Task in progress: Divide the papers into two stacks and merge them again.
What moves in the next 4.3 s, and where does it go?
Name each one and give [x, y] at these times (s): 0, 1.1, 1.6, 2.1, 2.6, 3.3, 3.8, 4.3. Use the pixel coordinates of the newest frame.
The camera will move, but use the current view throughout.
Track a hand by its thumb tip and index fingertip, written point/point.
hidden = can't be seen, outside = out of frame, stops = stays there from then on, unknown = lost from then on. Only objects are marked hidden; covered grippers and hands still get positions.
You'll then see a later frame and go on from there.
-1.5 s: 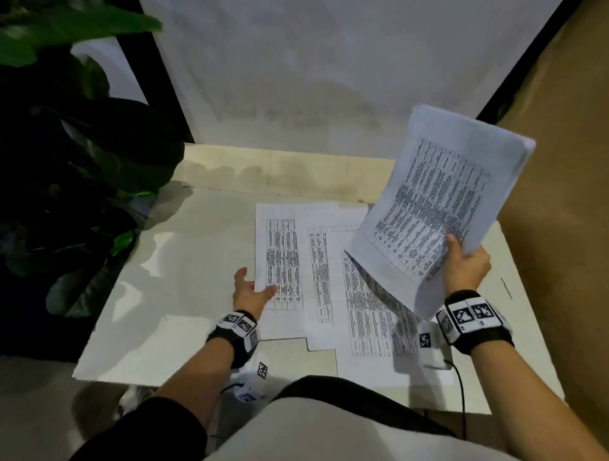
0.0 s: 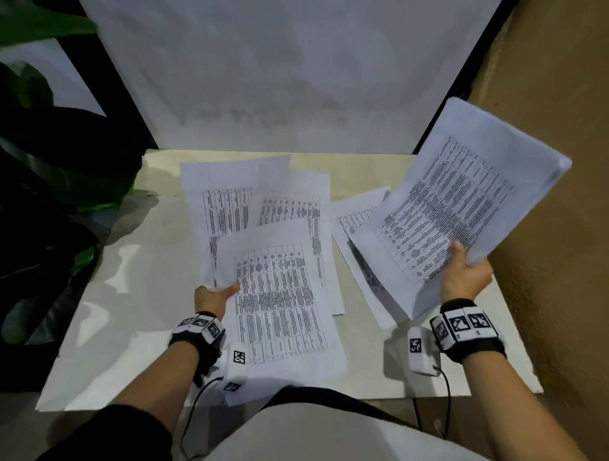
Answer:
stack of printed papers: [455, 207] [397, 205] [400, 178] [405, 165] [316, 228] [325, 228] [320, 228] [377, 236]
fanned bunch of printed sheets: [271, 266] [274, 225] [304, 221] [291, 182] [298, 162] [318, 173] [316, 180] hidden
left hand: [246, 282]/[227, 287] [244, 234]/[236, 233] [276, 236]/[275, 228] [267, 218]/[244, 212] [280, 228]/[256, 217] [285, 217]/[280, 201] [284, 236]/[278, 218] [348, 225]/[340, 227]
right hand: [454, 239]/[455, 260] [398, 224]/[397, 232] [372, 233]/[371, 242] [354, 225]/[360, 213] [338, 231]/[348, 221] [354, 221]/[365, 212] [339, 247]/[346, 250] [409, 229]/[415, 232]

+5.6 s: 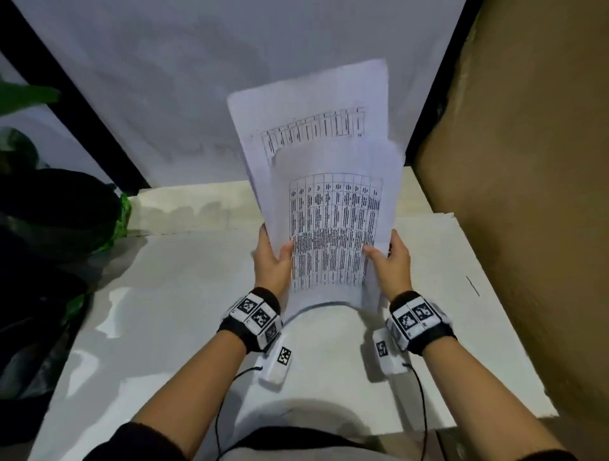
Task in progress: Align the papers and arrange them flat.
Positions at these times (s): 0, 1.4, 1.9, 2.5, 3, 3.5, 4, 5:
stack of printed papers: [331, 228] [264, 294] [270, 273] [258, 284] [248, 301] [249, 298] [256, 291] [257, 275]
left hand: [292, 241]/[274, 215] [244, 272]/[236, 263] [224, 246]/[210, 238] [222, 263]/[215, 239] [181, 256]/[198, 227] [174, 249]/[194, 227] [218, 270]/[208, 271] [222, 267]/[215, 260]
right hand: [366, 247]/[370, 230] [241, 256]/[240, 169] [306, 226]/[327, 197] [291, 252]/[293, 240] [289, 226]/[288, 238] [298, 215]/[289, 235] [291, 222]/[298, 197] [236, 211]/[240, 218]

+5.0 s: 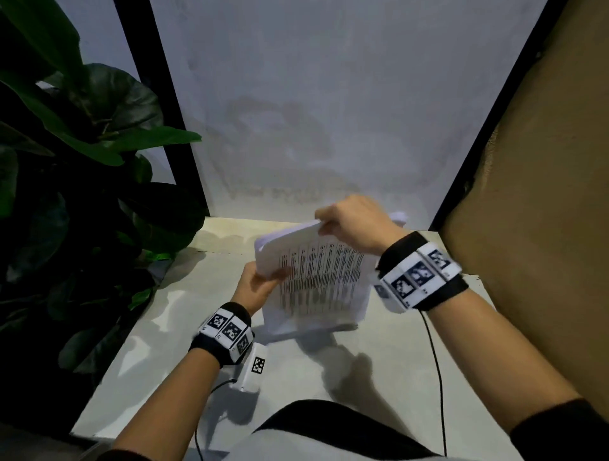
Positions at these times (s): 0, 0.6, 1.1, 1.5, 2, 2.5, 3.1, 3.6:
stack of printed papers: [322, 278] [314, 251] [311, 285] [307, 278] [299, 274] [305, 262] [305, 273] [268, 307]
left hand: [291, 271]/[289, 263] [258, 253]/[250, 246] [272, 303]/[263, 302] [259, 289]/[245, 281] [286, 236]/[288, 219] [262, 237]/[264, 228] [276, 286]/[280, 292] [234, 302]/[227, 291]
right hand: [320, 225]/[321, 230] [386, 238]/[385, 228] [349, 296]/[354, 290] [360, 269]/[361, 278] [321, 221]/[313, 227] [354, 223]/[349, 221] [333, 292]/[330, 283] [290, 300]/[299, 306]

